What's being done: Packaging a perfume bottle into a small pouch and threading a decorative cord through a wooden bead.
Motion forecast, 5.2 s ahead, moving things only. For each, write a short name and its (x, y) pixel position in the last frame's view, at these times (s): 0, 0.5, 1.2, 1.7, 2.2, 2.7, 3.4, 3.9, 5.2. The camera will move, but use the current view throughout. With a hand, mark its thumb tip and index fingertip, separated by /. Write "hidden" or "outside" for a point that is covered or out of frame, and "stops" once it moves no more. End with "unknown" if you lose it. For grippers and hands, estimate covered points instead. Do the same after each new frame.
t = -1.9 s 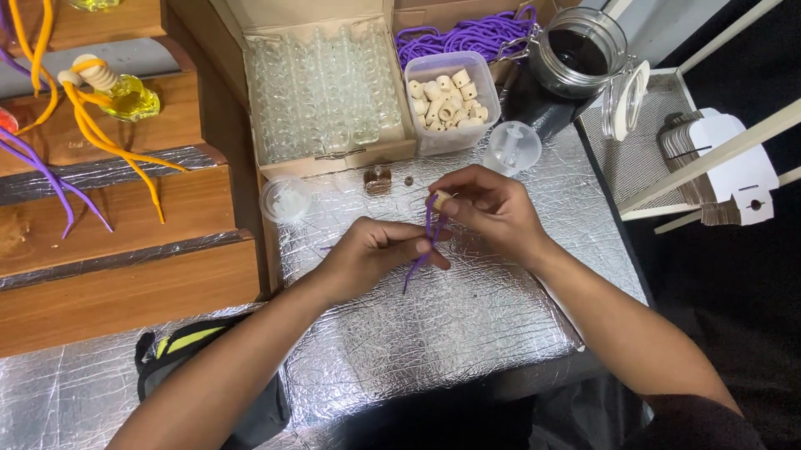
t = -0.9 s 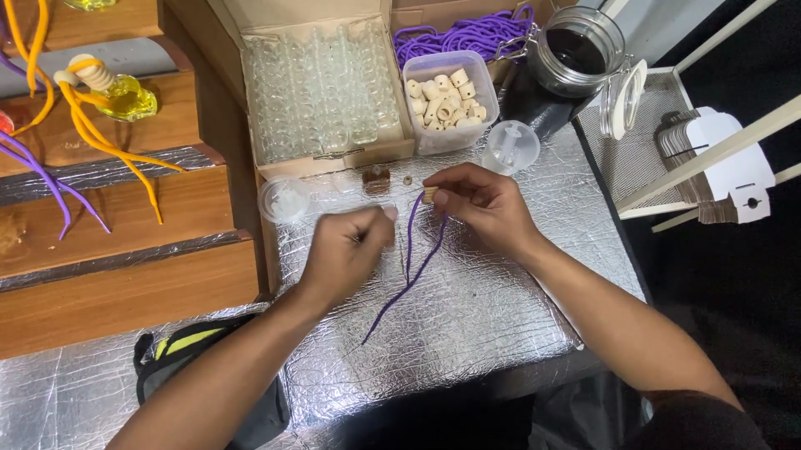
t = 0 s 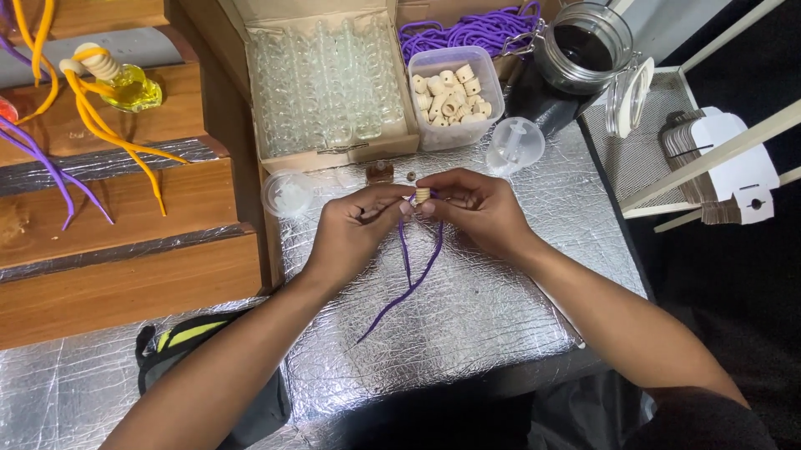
ribbed wooden bead: (423, 195) (426, 193) (429, 191) (431, 189) (422, 221) (422, 214) (416, 200) (406, 192) (398, 187)
purple cord: (421, 269) (423, 266) (425, 263) (427, 263) (421, 288) (420, 282) (439, 273) (436, 265) (422, 265)
left hand: (407, 205)/(412, 188) (405, 209)/(413, 186) (406, 217)/(417, 185) (407, 216)/(421, 184) (414, 214)/(431, 204) (414, 213)/(425, 201) (409, 195)/(418, 178) (402, 189)/(404, 171) (393, 186)/(405, 166)
right hand: (425, 207)/(422, 180) (426, 205)/(424, 179) (428, 203)/(428, 175) (430, 201)/(430, 174) (425, 232)/(429, 196) (442, 199)/(409, 208) (423, 221)/(422, 250) (418, 231)/(417, 260) (418, 232)/(379, 253)

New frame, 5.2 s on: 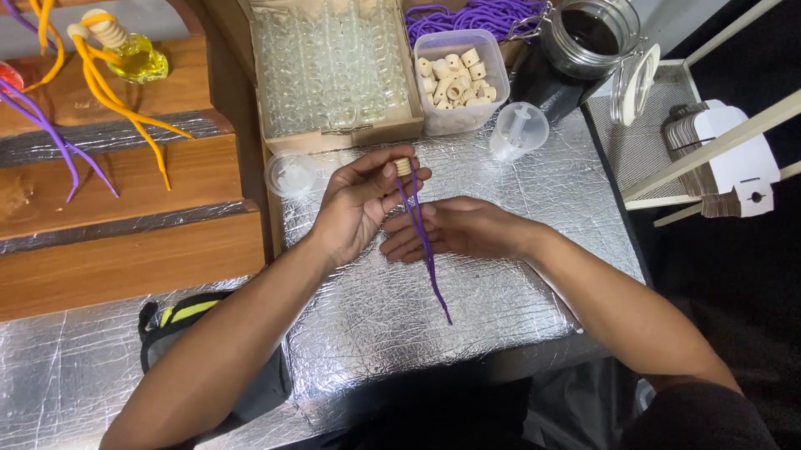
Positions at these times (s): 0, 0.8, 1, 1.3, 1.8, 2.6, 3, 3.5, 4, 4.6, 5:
ribbed wooden bead: (403, 166) (418, 183) (422, 188) (429, 184) (434, 180) (438, 176) (439, 174) (441, 172) (441, 172) (442, 171) (427, 197)
purple cord: (425, 244) (430, 257) (433, 262) (441, 253) (444, 253) (450, 246) (453, 243) (457, 242) (457, 241) (458, 239) (455, 246)
left hand: (398, 164)/(410, 146) (412, 180)/(410, 172) (416, 185)/(416, 176) (418, 189)/(420, 176) (419, 190)/(422, 173) (415, 194)/(423, 169) (415, 195)/(424, 169) (416, 198)/(428, 167) (415, 200)/(428, 166) (415, 202)/(428, 168) (411, 186)/(424, 163)
right hand: (422, 209)/(383, 232) (421, 201)/(422, 160) (423, 201)/(422, 174) (432, 191)/(427, 170) (437, 189)/(433, 168) (440, 186)/(436, 164) (440, 185)/(437, 162) (442, 184)/(439, 160) (442, 182)/(439, 160) (443, 181)/(439, 159) (429, 202)/(428, 180)

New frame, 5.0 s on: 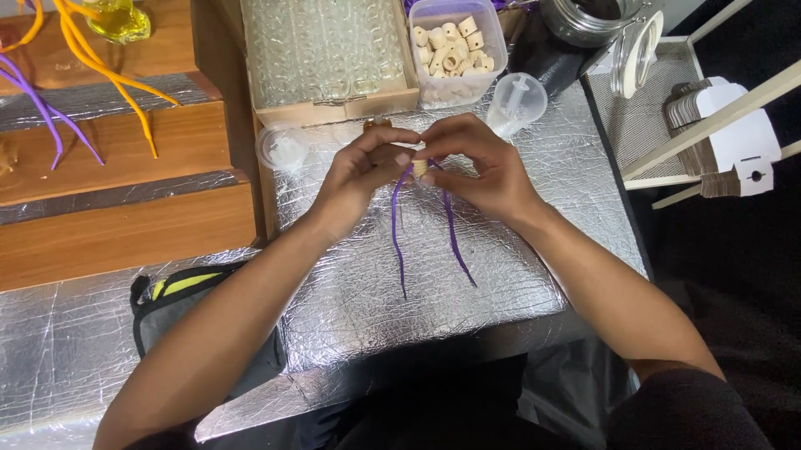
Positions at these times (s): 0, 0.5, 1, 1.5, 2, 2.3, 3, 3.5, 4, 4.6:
ribbed wooden bead: (421, 167) (419, 175) (410, 168) (403, 155) (385, 128) (377, 119) (394, 132) (421, 165) (431, 152) (432, 150)
purple cord: (449, 219) (443, 226) (431, 218) (431, 216) (408, 202) (400, 197) (407, 206) (411, 225) (424, 220) (428, 218)
left hand: (404, 158)/(418, 134) (417, 175)/(422, 140) (405, 167)/(401, 149) (397, 152)/(390, 141) (376, 123)/(383, 104) (367, 117)/(374, 95) (386, 129)/(393, 100) (416, 166)/(418, 139) stops
right hand: (422, 174)/(421, 150) (423, 183)/(421, 158) (436, 152)/(394, 186) (420, 195)/(408, 222) (411, 215)/(406, 240) (406, 228)/(405, 256) (442, 160)/(401, 180) (420, 179)/(419, 151) (430, 164)/(429, 139) (434, 158)/(431, 137)

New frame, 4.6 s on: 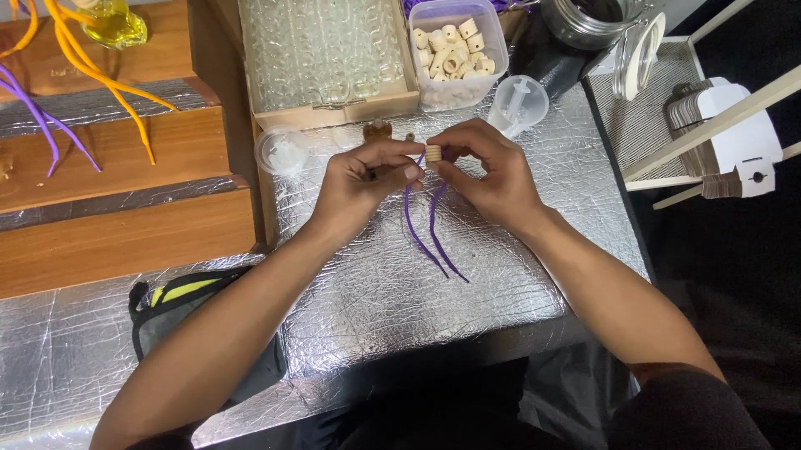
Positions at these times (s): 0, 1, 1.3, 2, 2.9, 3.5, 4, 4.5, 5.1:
ribbed wooden bead: (433, 154) (422, 172) (422, 171) (418, 160) (386, 117) (381, 110) stops
purple cord: (429, 222) (433, 225) (432, 223) (442, 225) (408, 194) (402, 194) stops
left hand: (419, 172)/(422, 145) (419, 172)/(424, 146) (418, 169)/(421, 146) (414, 158)/(422, 139) (378, 116)/(383, 96) (371, 110)/(378, 87) (370, 106)/(376, 83) stops
right hand: (435, 162)/(432, 141) (449, 149)/(423, 132) (440, 149)/(391, 179) (426, 166)/(429, 197) (407, 224)/(383, 233) (402, 240)/(382, 243) (402, 241)/(383, 246) (406, 245)/(376, 248) (408, 220)/(372, 228)

